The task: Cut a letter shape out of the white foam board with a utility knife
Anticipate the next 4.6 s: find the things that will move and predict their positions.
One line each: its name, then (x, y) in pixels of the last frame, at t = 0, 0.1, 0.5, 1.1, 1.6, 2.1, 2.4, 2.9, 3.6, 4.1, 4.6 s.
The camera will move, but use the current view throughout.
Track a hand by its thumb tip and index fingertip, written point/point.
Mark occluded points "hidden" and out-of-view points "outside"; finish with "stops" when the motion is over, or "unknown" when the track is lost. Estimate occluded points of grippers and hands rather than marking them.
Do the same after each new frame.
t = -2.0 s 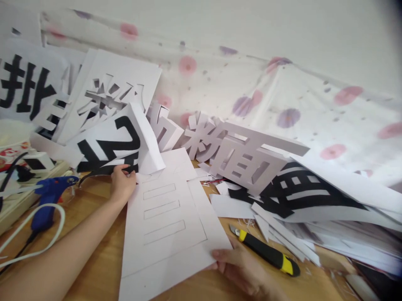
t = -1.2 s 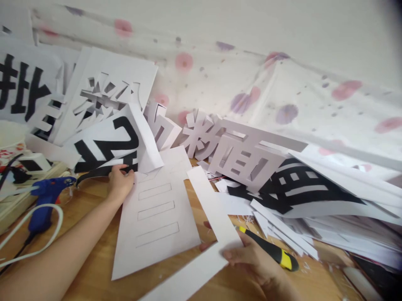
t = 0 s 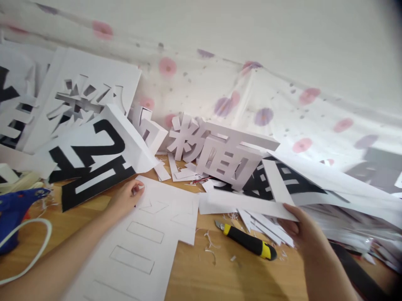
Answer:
L-shaped white foam offcut: (281, 207) (288, 213) (290, 199) (284, 194) (284, 197) (285, 198) (276, 201) (253, 195) (253, 202) stops
yellow and black utility knife: (247, 242) (247, 242) (247, 242) (247, 242) (247, 242) (247, 242) (247, 242) (247, 242) (247, 242) (228, 226) (250, 245)
left hand: (142, 189)/(142, 188) (142, 189)/(142, 188) (142, 189)/(142, 188) (143, 190)/(143, 188) (143, 189)/(143, 188) (143, 189)/(143, 188) (143, 190)/(143, 188) (143, 189)/(143, 188) (142, 185)/(142, 183) (141, 183)/(140, 181) (136, 177)/(135, 176)
right hand: (283, 203)/(299, 224) (286, 205)/(304, 226) (287, 196)/(289, 206) (282, 193)/(282, 201) (281, 194)/(285, 203) (281, 195)/(286, 204) (273, 198)/(282, 207) (251, 201)/(256, 199) (200, 228)/(201, 235) (217, 227)/(221, 225) (250, 261)/(241, 245)

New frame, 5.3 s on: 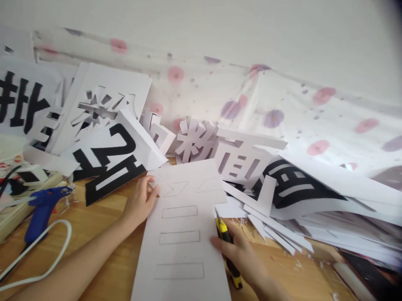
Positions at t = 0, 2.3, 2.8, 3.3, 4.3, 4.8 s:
white foam board with traced letter outline: (180, 230) hidden (192, 210) stops
yellow and black utility knife: (227, 247) (229, 248) (229, 236) (229, 244) (227, 235) (229, 233)
right hand: (211, 237)/(209, 228) (221, 244)/(223, 248) (226, 237)/(229, 239) (217, 240)/(225, 245) (224, 234)/(228, 236) (225, 231)/(230, 233)

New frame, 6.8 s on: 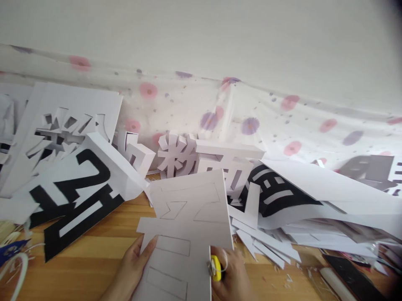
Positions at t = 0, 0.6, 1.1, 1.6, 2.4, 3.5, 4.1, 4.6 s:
white foam board with traced letter outline: (179, 250) (178, 252) (181, 255) (182, 255) (183, 255) (180, 256) (170, 251) (174, 255)
yellow and black utility knife: (216, 268) (217, 277) (221, 273) (222, 267) (223, 266) (227, 267) (245, 276) (224, 257)
right hand: (213, 263)/(213, 271) (211, 269)/(211, 274) (214, 268)/(217, 277) (217, 261)/(216, 270) (217, 257)/(219, 271) (211, 263)/(207, 254) (253, 292)/(240, 279) (215, 256)/(214, 259)

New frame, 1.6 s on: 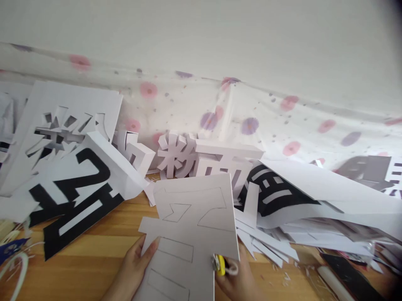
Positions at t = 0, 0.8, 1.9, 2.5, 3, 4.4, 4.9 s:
white foam board with traced letter outline: (182, 253) (182, 254) (180, 254) (170, 250) (174, 254) (166, 246) (163, 241)
yellow and black utility knife: (221, 265) (221, 264) (226, 265) (244, 273) (223, 255) (215, 257) (213, 262)
left hand: (159, 237)/(163, 231) (159, 236)/(163, 232) (159, 235)/(165, 236) (155, 231)/(160, 236) (157, 233)/(162, 237) (151, 229)/(154, 237) (151, 229)/(155, 230)
right hand: (216, 259)/(215, 268) (216, 255)/(217, 269) (210, 261)/(206, 253) (251, 289)/(238, 276) (214, 254)/(213, 258) (209, 255)/(204, 250) (205, 261)/(205, 265)

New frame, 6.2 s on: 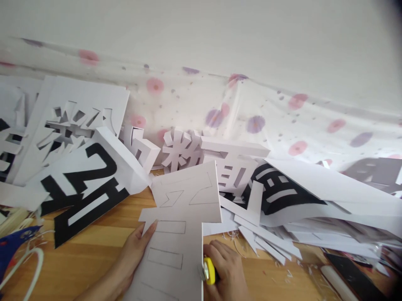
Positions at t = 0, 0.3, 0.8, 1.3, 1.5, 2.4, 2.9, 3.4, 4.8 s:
white foam board with traced letter outline: (173, 237) (173, 236) (176, 242) (175, 239) (176, 240) (182, 248) (179, 245) (184, 249) (176, 241)
yellow and black utility knife: (209, 270) (210, 268) (213, 262) (213, 273) (215, 269) (222, 255) (219, 263) (224, 256) (216, 268)
left hand: (158, 223)/(163, 223) (159, 223)/(162, 223) (160, 224)/(164, 225) (160, 225)/(164, 224) (163, 226)/(166, 225) (164, 230)/(169, 229) (165, 228)/(168, 227) (167, 230)/(171, 230) (159, 226)/(164, 226)
right hand: (206, 266)/(201, 263) (208, 265)/(201, 261) (211, 262)/(205, 257) (207, 266)/(205, 268) (210, 262)/(207, 261) (219, 253)/(216, 257) (217, 261)/(211, 254) (220, 251)/(219, 257) (210, 261)/(210, 266)

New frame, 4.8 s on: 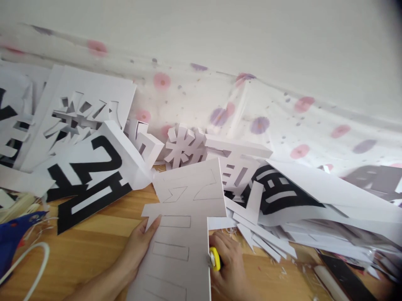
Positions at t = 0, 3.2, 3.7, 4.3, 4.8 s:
yellow and black utility knife: (215, 259) (235, 240) (234, 239) (231, 239) (230, 238)
left hand: (162, 217)/(166, 218) (166, 220)/(164, 231) (167, 220)/(164, 233) stops
right hand: (210, 253)/(210, 257) (225, 237)/(224, 241) (224, 235)/(225, 244) (221, 236)/(224, 245) (221, 237)/(222, 246)

